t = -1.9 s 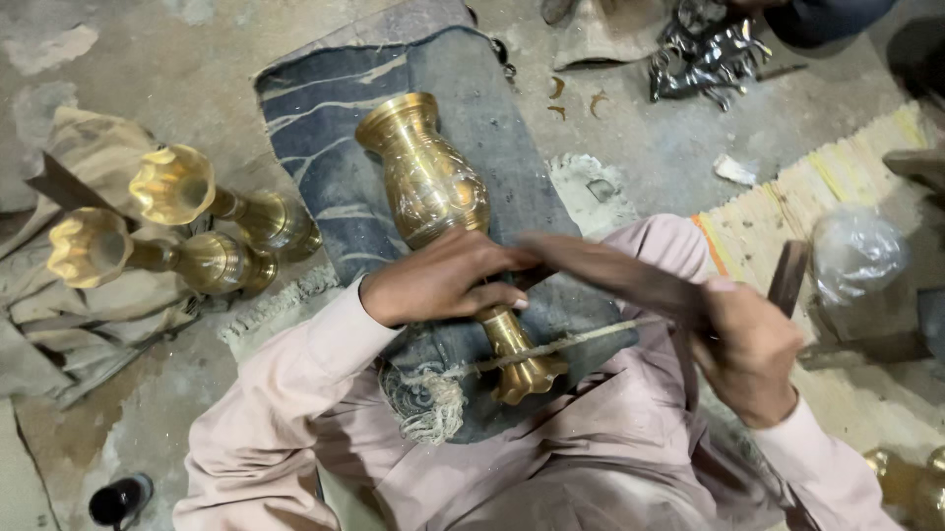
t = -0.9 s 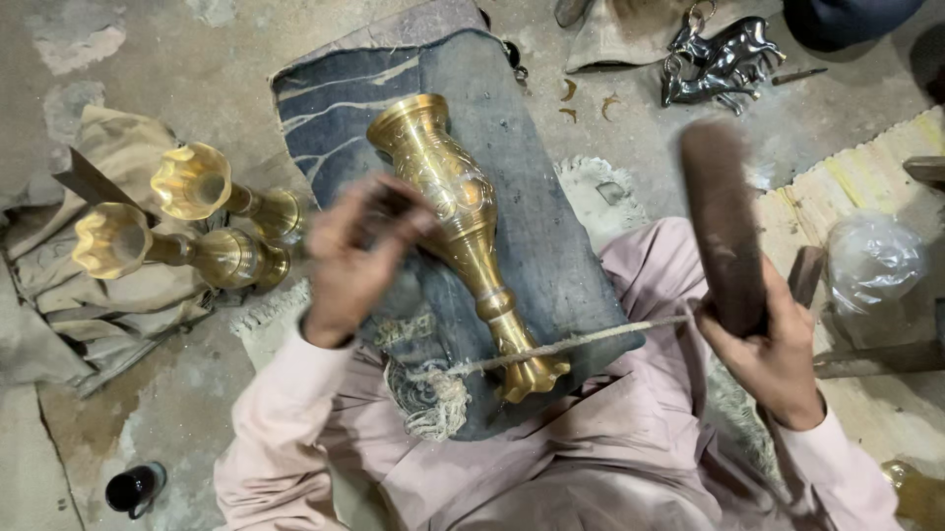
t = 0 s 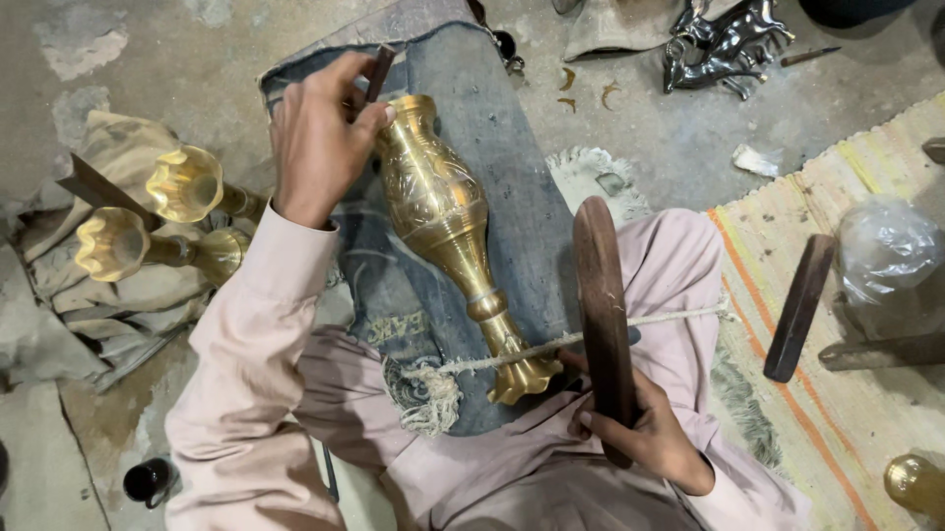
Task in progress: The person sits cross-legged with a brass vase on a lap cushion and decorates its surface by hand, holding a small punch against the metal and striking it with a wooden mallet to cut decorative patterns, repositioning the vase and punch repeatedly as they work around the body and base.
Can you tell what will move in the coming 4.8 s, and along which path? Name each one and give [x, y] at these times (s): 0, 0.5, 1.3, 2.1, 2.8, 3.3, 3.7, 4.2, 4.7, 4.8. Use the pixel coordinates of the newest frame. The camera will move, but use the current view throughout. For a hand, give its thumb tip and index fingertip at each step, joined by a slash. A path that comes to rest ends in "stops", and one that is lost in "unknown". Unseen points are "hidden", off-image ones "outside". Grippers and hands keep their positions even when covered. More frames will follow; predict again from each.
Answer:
long flat wooden mallet: [605, 327] [700, 295] [708, 273] [620, 308] [622, 315] [618, 284] [752, 202] [696, 271] [799, 219] [618, 287]
small dark metal punch: [376, 77] [534, 243] [548, 276] [550, 292] [538, 287] [539, 271] [535, 280] [535, 275] [536, 279] [536, 286]
left hand: [384, 110]/[369, 66] [534, 280]/[534, 254] [534, 307]/[566, 269] [528, 317]/[573, 283] [530, 314]/[564, 279] [534, 301]/[556, 251] [530, 303]/[548, 261] [535, 299]/[549, 256] [529, 307]/[555, 269] [527, 311]/[552, 276]
right hand: [590, 418]/[580, 358] [635, 380]/[643, 350] [648, 351]/[678, 316] [634, 363]/[659, 314] [638, 357]/[663, 312] [648, 335]/[662, 279] [671, 305]/[726, 243] [664, 305]/[726, 239] [683, 304]/[733, 264] [654, 329]/[667, 295]

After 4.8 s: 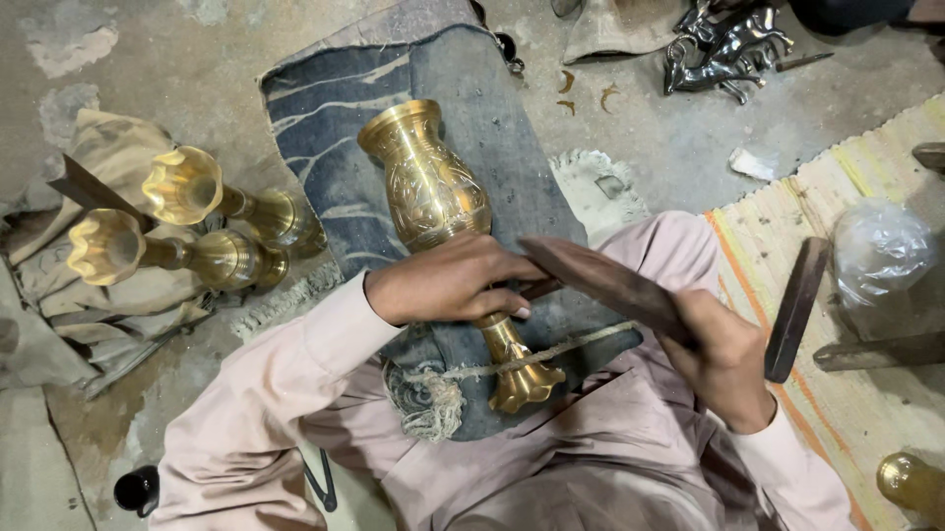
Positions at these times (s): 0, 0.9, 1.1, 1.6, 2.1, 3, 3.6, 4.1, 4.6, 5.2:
engraved brass vase: [446, 229] [446, 229] [446, 229] [446, 229] [446, 229] [446, 229] [452, 240] [455, 249] [447, 237] [447, 237]
long flat wooden mallet: [617, 289] [799, 252] [629, 285] [688, 244] [723, 265] [614, 274] [600, 334] [602, 331] [684, 300] [645, 332]
small dark metal punch: [537, 288] [531, 304] [534, 279] [516, 281] [515, 283] [477, 267] [347, 139] [382, 86] [544, 277] [551, 291]
left hand: [528, 313]/[553, 278] [516, 324]/[540, 301] [524, 307]/[534, 282] [519, 305]/[531, 266] [522, 309]/[532, 275] [497, 286]/[494, 271] [366, 137]/[358, 118] [386, 103]/[382, 62] [542, 311]/[564, 251] [537, 318]/[566, 280]
right hand: [652, 330]/[666, 297] [670, 312]/[705, 293] [671, 324]/[686, 288] [671, 294]/[739, 220] [675, 290]/[702, 260] [679, 318]/[676, 250] [597, 435]/[583, 373] [586, 414]/[578, 362] [621, 380]/[638, 347] [618, 375]/[656, 319]

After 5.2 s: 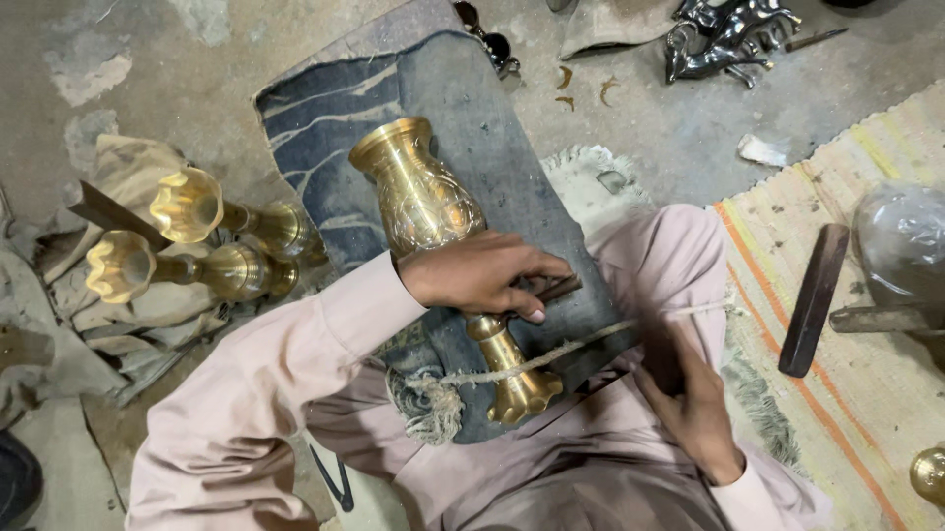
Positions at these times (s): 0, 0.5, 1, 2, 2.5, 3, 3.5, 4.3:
long flat wooden mallet: [657, 327] [626, 308] [676, 307] [660, 265] [776, 200] [774, 202] [695, 244] [606, 302]
small dark metal punch: [555, 291] [555, 296] [550, 299] [540, 278] [535, 277] [536, 281] [533, 276] [530, 305]
left hand: [542, 318]/[571, 279] [535, 324]/[574, 287] [530, 327]/[560, 294] [537, 308]/[550, 264] [536, 301]/[547, 261] [536, 308]/[548, 269] [534, 302]/[550, 260] [530, 330]/[559, 299]
right hand: [631, 372]/[668, 314] [620, 369]/[655, 323] [638, 360]/[696, 311] [645, 332]/[702, 264] [706, 303]/[776, 248] [670, 303]/[693, 274] [677, 321]/[729, 257] [659, 347]/[669, 301]

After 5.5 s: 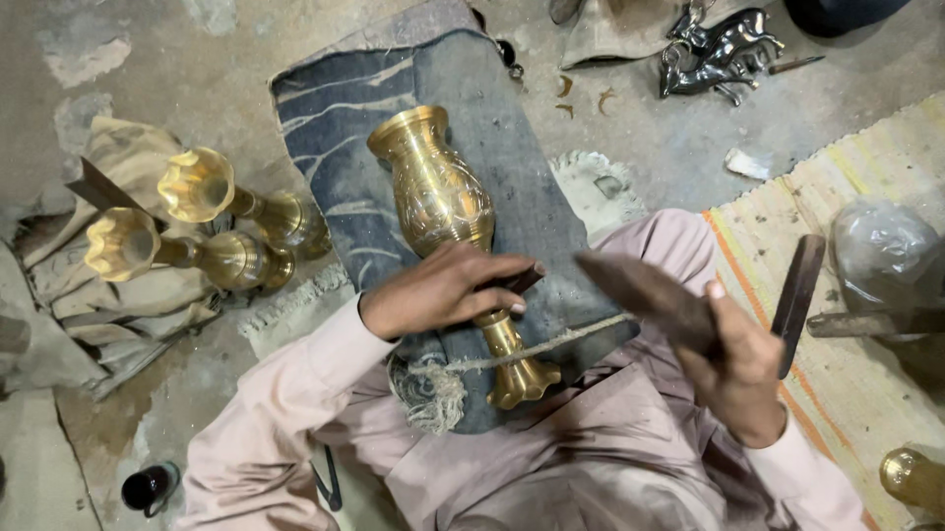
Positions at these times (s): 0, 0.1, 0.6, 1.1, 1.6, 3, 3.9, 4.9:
long flat wooden mallet: [656, 304] [688, 275] [584, 272] [575, 263] [686, 223] [641, 319] [635, 329] [723, 288]
small dark metal punch: [521, 279] [522, 280] [512, 291] [504, 285] [463, 269] [535, 255] [552, 288] [548, 293]
left hand: [522, 304]/[540, 270] [520, 304]/[538, 270] [518, 312]/[533, 275] [508, 309]/[506, 286] [481, 285]/[484, 265] [533, 291]/[538, 262] [540, 319]/[574, 273] [535, 322]/[571, 282]
right hand: [681, 329]/[718, 281] [689, 328]/[749, 265] [661, 309]/[648, 253] [668, 304]/[655, 248] [675, 318]/[695, 237] [610, 399]/[616, 365] [627, 370]/[662, 323] [636, 349]/[671, 325]

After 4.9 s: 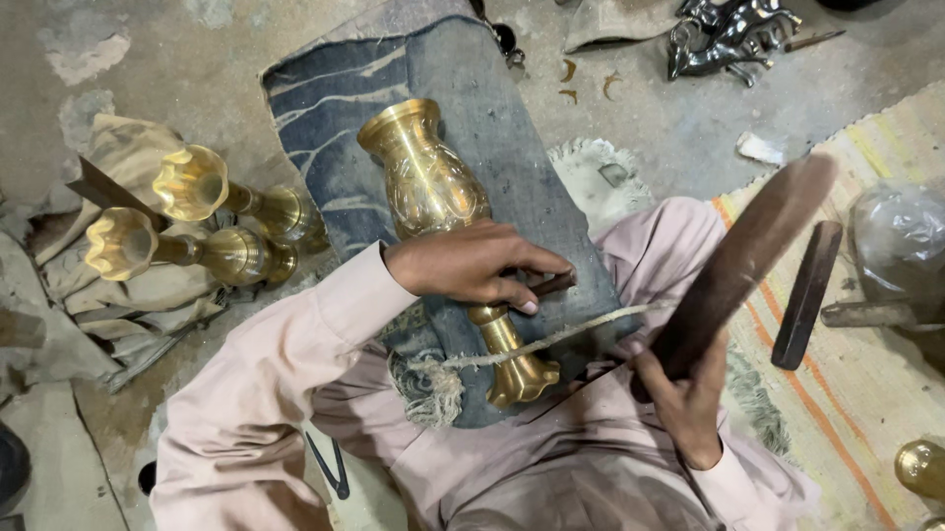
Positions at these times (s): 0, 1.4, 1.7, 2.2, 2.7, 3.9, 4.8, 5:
long flat wooden mallet: [732, 277] [748, 230] [680, 285] [688, 277] [856, 225] [703, 302] [738, 278] [867, 255]
small dark metal punch: [551, 285] [535, 274] [532, 275] [531, 279] [538, 285] [534, 303] [533, 287] [532, 289]
left hand: [537, 315]/[574, 273] [530, 301]/[552, 255] [530, 301]/[544, 266] [531, 303]/[544, 268] [530, 305]/[555, 273] [528, 323]/[559, 296] [528, 311]/[549, 271] [526, 313]/[545, 275]
right hand: [642, 340]/[678, 315] [669, 309]/[723, 269] [644, 315]/[678, 268] [666, 313]/[683, 267] [713, 307]/[776, 274] [692, 329]/[768, 271] [748, 315]/[820, 261] [753, 289]/[813, 246]

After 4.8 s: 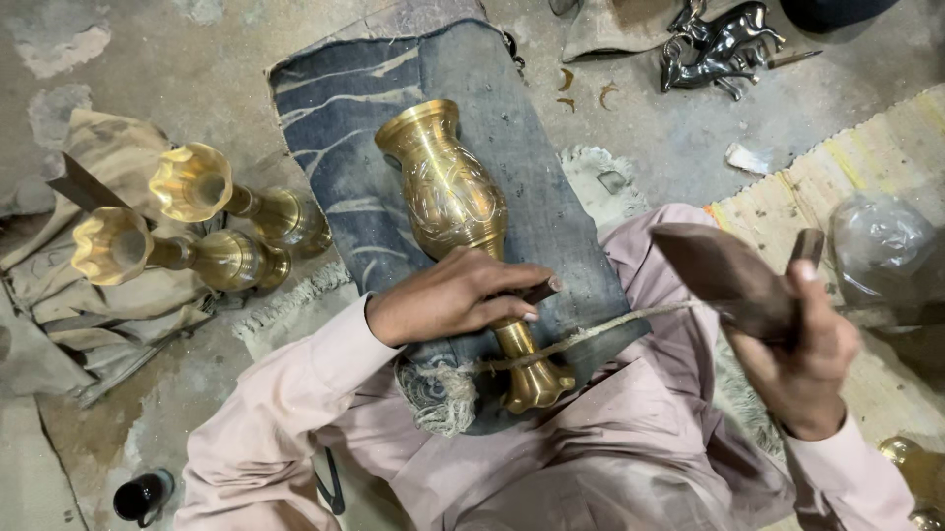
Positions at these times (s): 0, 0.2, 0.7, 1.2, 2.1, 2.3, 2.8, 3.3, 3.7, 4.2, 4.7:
long flat wooden mallet: [731, 283] [856, 260] [648, 269] [606, 264] [622, 331] [605, 332] [604, 329] [736, 284] [760, 282] [674, 290] [607, 301]
small dark metal punch: [537, 292] [536, 294] [516, 296] [504, 296] [345, 129] [359, 117] [395, 127] [541, 269] [552, 283] [552, 291] [545, 298]
left hand: [534, 316]/[553, 276] [531, 318]/[549, 280] [524, 316]/[528, 291] [512, 316]/[514, 292] [383, 103]/[387, 119] [393, 101]/[382, 121] [404, 144]/[417, 122] [534, 311]/[549, 253] [538, 314]/[567, 267] [542, 319]/[572, 277] [536, 325]/[568, 287]
right hand: [740, 319]/[810, 267] [748, 293]/[807, 251] [694, 300]/[707, 257] [685, 297]/[680, 232] [600, 423]/[583, 364] [592, 419]/[577, 360] [594, 410]/[583, 366] [689, 393]/[704, 346] [715, 371]/[719, 328] [660, 350]/[700, 308] [651, 354]/[665, 314]

